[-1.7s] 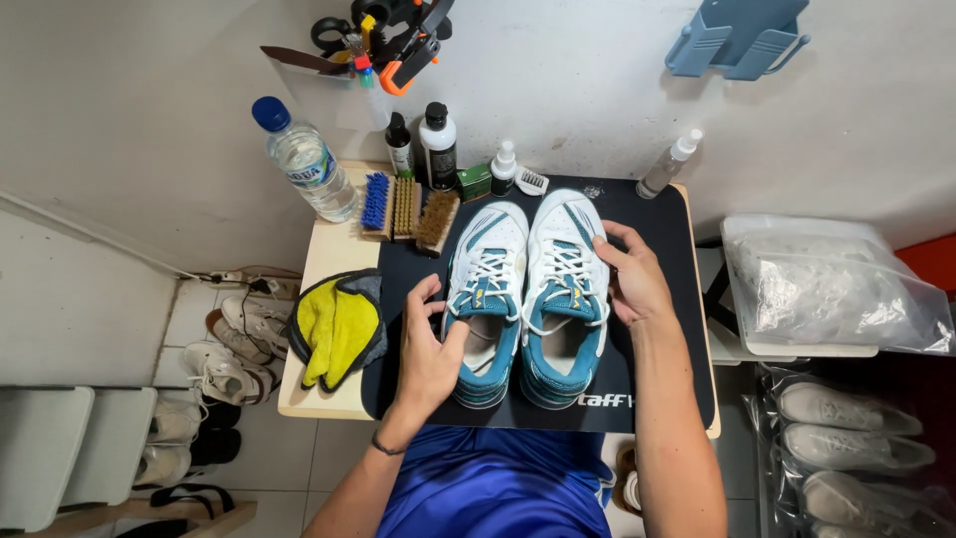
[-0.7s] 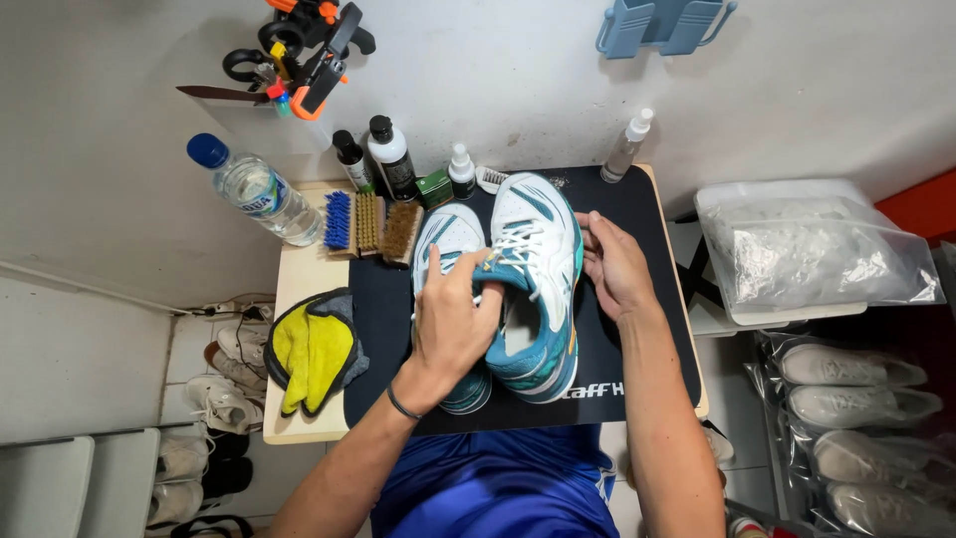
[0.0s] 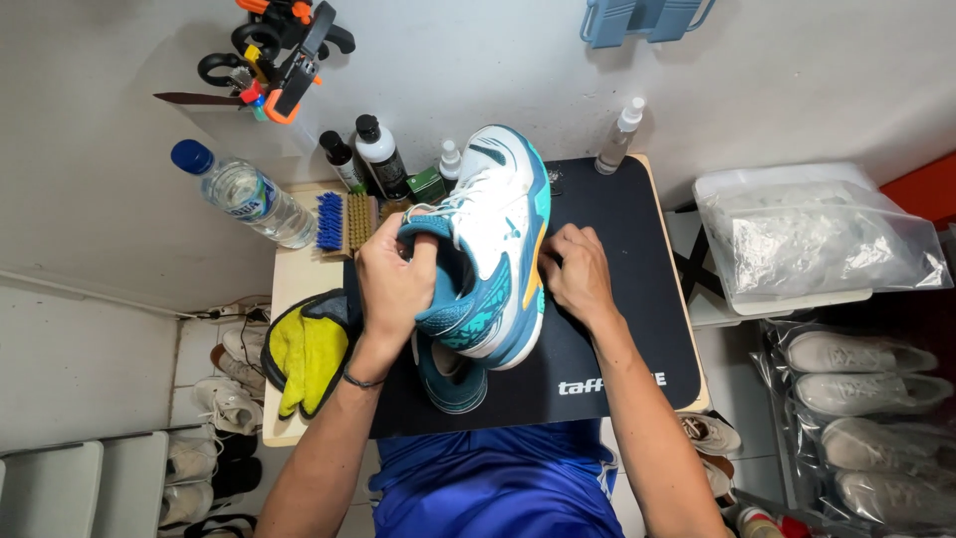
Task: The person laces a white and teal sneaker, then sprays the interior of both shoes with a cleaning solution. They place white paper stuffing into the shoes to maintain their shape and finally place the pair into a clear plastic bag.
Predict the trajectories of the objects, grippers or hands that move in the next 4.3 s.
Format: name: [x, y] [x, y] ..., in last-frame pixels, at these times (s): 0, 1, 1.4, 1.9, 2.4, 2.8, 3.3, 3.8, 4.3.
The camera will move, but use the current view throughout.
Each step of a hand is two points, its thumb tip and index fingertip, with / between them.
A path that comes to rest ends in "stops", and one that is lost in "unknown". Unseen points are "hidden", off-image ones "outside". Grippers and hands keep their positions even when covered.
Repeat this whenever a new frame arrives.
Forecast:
white and teal sneaker: [490, 251] [533, 299] [533, 299] [537, 289] stops
clear zip bag of white sachets: [819, 242] [819, 242] [819, 242] [831, 248] [861, 248] [865, 246] [867, 228] outside [954, 260]
left hand: [424, 226]/[432, 220] [535, 300]/[533, 260] [525, 312]/[523, 263] [743, 280]/[730, 246] [831, 208]/[783, 178] [833, 234]/[789, 201] [941, 280]/[917, 277] outside outside
right hand: [542, 259]/[543, 257] [561, 172]/[563, 168] [581, 197]/[584, 181] [862, 259]/[875, 263] [847, 268]/[843, 296] [843, 263]/[831, 287] [868, 247]/[833, 247] [898, 254]/[859, 215] [928, 340]/[868, 269]

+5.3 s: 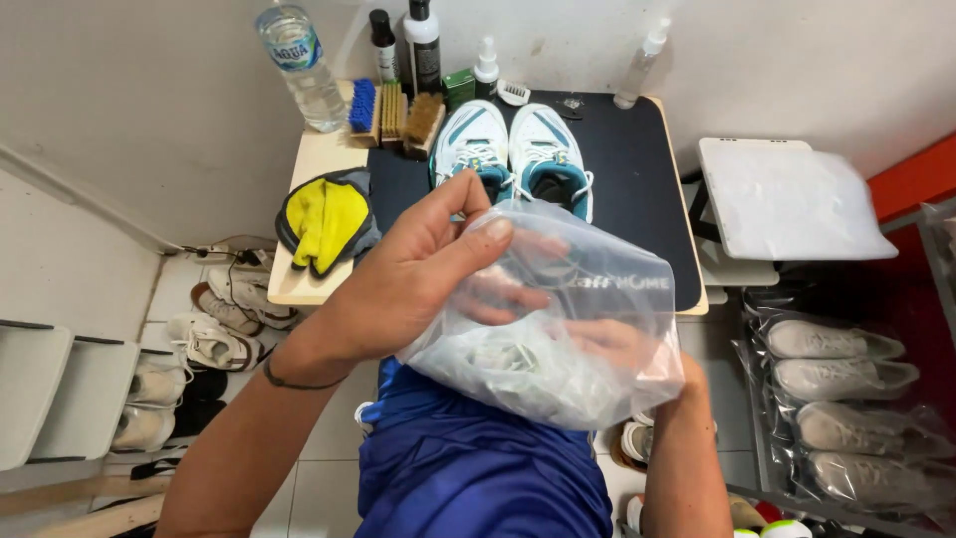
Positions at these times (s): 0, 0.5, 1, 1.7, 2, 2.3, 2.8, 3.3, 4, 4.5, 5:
clear zip bag of white sachets: [541, 329] [501, 331] [494, 311] [476, 300] [468, 291] [465, 308] [463, 321] stops
left hand: [512, 226]/[466, 241] [481, 274]/[450, 280] [506, 235]/[525, 227] [532, 183]/[512, 175] [534, 152]/[486, 163] [521, 227]/[510, 236] [548, 271]/[523, 270] [557, 259]/[540, 270] [542, 210]/[512, 226] [512, 268]/[489, 273] [547, 214]/[507, 216]
right hand: [573, 347]/[544, 329] [634, 258]/[637, 265] [643, 239]/[643, 251] [533, 202]/[539, 161] [533, 253]/[542, 255] [530, 262]/[535, 264] [544, 326]/[556, 311] [572, 269]/[566, 263] [578, 263]/[559, 268] [571, 261]/[550, 263] [568, 326]/[543, 314]

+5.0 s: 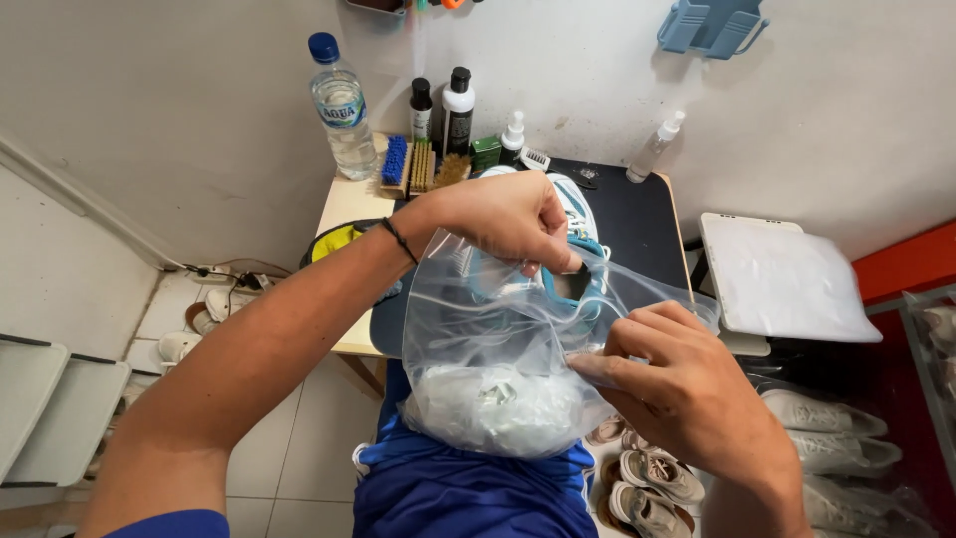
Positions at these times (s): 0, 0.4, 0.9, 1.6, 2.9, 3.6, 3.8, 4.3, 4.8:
clear zip bag of white sachets: [508, 366] [501, 370] [514, 370] [536, 406] [525, 439] [520, 445] [520, 441] [546, 428] [546, 428]
handful of white sachets: hidden hidden hidden hidden hidden hidden hidden [678, 333] [534, 246]
left hand: [573, 269]/[538, 268] [544, 316]/[520, 302] [543, 254]/[521, 246] [623, 270]/[603, 288] [494, 299]/[505, 304] [524, 285]/[535, 292] [521, 282]/[533, 289] [531, 220]/[570, 235] [528, 218]/[556, 219]
right hand: [590, 377]/[569, 365] [589, 362]/[569, 350] [551, 428]/[538, 407] [565, 349]/[545, 358] [492, 417]/[506, 435] [506, 410]/[506, 403] [518, 406]/[515, 405] [684, 338]/[655, 314] [538, 264]/[532, 207]

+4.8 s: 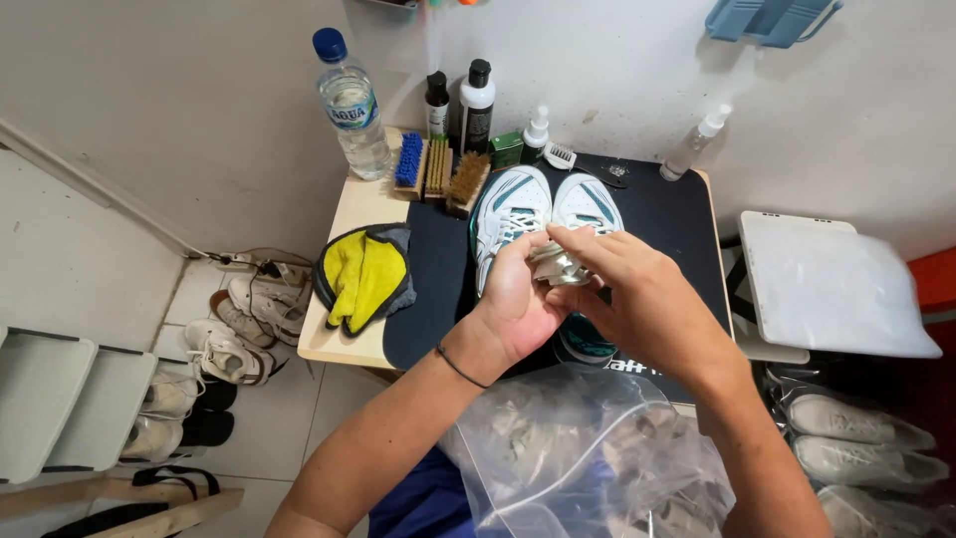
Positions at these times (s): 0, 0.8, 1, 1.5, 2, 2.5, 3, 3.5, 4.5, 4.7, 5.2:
handful of white sachets: [557, 266] [534, 271] [535, 276] [566, 307] [527, 300] [489, 301] [474, 307] [509, 296] [543, 284] [581, 272] [657, 307]
small white sachet: hidden [621, 259] hidden hidden hidden hidden hidden hidden [595, 304] stops
small white sachet: hidden hidden hidden hidden hidden hidden hidden hidden [647, 287] [649, 310] [649, 310]
left hand: [551, 230]/[583, 231] [535, 239]/[572, 244] [532, 237]/[567, 250] [562, 233]/[598, 295] [504, 223]/[559, 283] [465, 227]/[521, 290] [439, 224]/[504, 256] [475, 212]/[536, 254] [558, 249]/[577, 246] [584, 231]/[619, 246] [652, 258]/[693, 307]
right hand: [562, 293]/[557, 231] [634, 246]/[626, 241] [633, 238]/[618, 238] [594, 279]/[583, 285] [560, 277]/[553, 256] [499, 285]/[496, 279] [529, 245]/[529, 245] [515, 304]/[511, 277] [663, 271]/[668, 258] [661, 265]/[655, 240] [670, 307]/[658, 293]

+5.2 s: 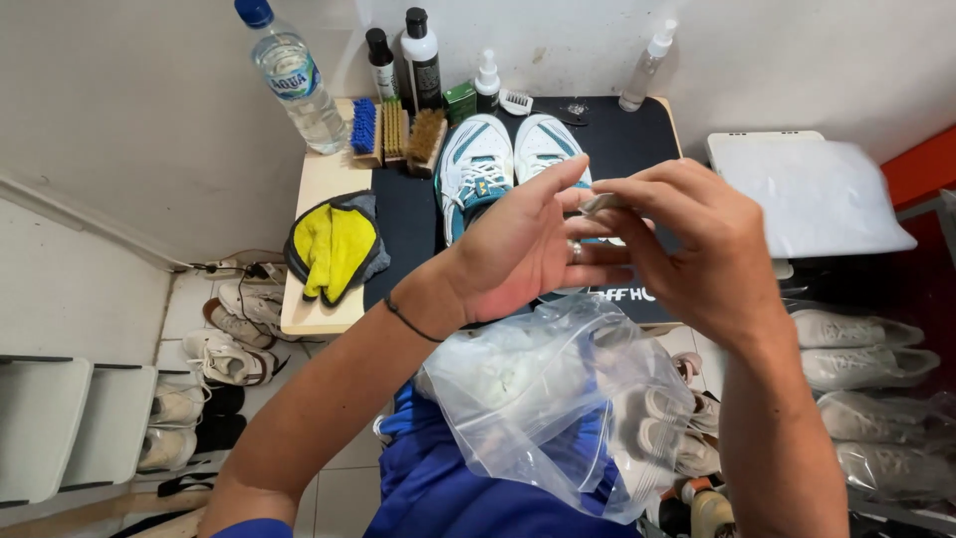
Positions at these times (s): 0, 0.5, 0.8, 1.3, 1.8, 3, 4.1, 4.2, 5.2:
clear zip bag of white sachets: [538, 396] [538, 396] [545, 388] [522, 352] [541, 315] [522, 315] [522, 304] stops
left hand: [588, 157]/[640, 205] [482, 294]/[542, 298] [465, 408]/[480, 367] [437, 335]/[439, 334] [366, 333]/[386, 355] [385, 295]/[405, 313] [403, 225]/[412, 236] [401, 223]/[410, 235] [395, 225]/[398, 238]
right hand: [613, 203]/[598, 191] [566, 428]/[554, 371] [737, 401]/[710, 357] [602, 352]/[589, 349] [740, 306]/[730, 310] [660, 296]/[621, 311] [647, 224]/[639, 233] [649, 224]/[640, 236] [665, 218]/[654, 234]

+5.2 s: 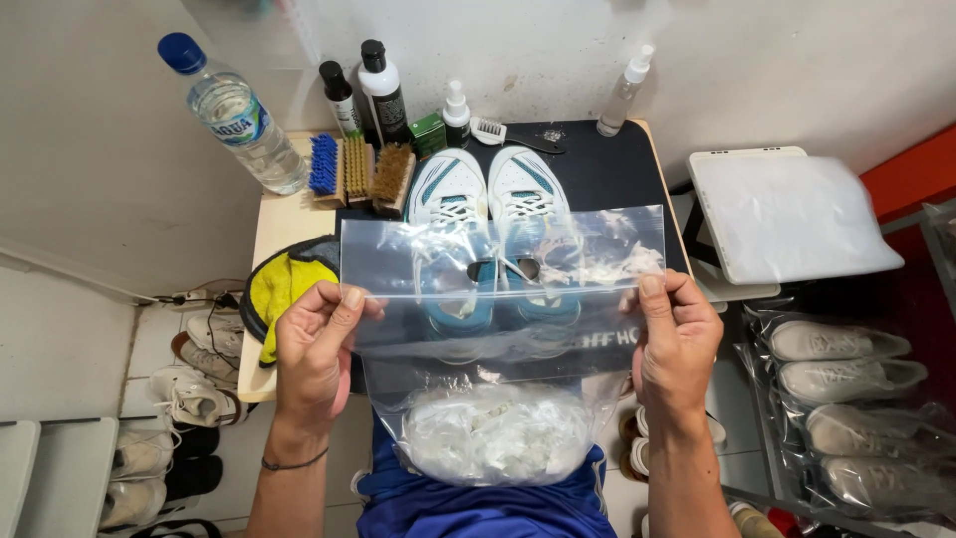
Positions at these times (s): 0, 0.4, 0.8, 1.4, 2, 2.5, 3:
clear zip bag of white sachets: [500, 359] [494, 361] [492, 359] [497, 355] [494, 357] [496, 359] [475, 365]
left hand: [352, 292]/[357, 306] [374, 290]/[387, 294] [375, 293]/[387, 295] [378, 289]/[399, 288] [384, 304]/[396, 290] [397, 297]/[405, 298] [408, 299]/[401, 306]
right hand: [648, 276]/[637, 292] [622, 285]/[622, 289] [614, 280]/[616, 291] [621, 278]/[620, 285] [628, 284]/[627, 285] [627, 287]/[626, 290] [657, 275]/[711, 270]

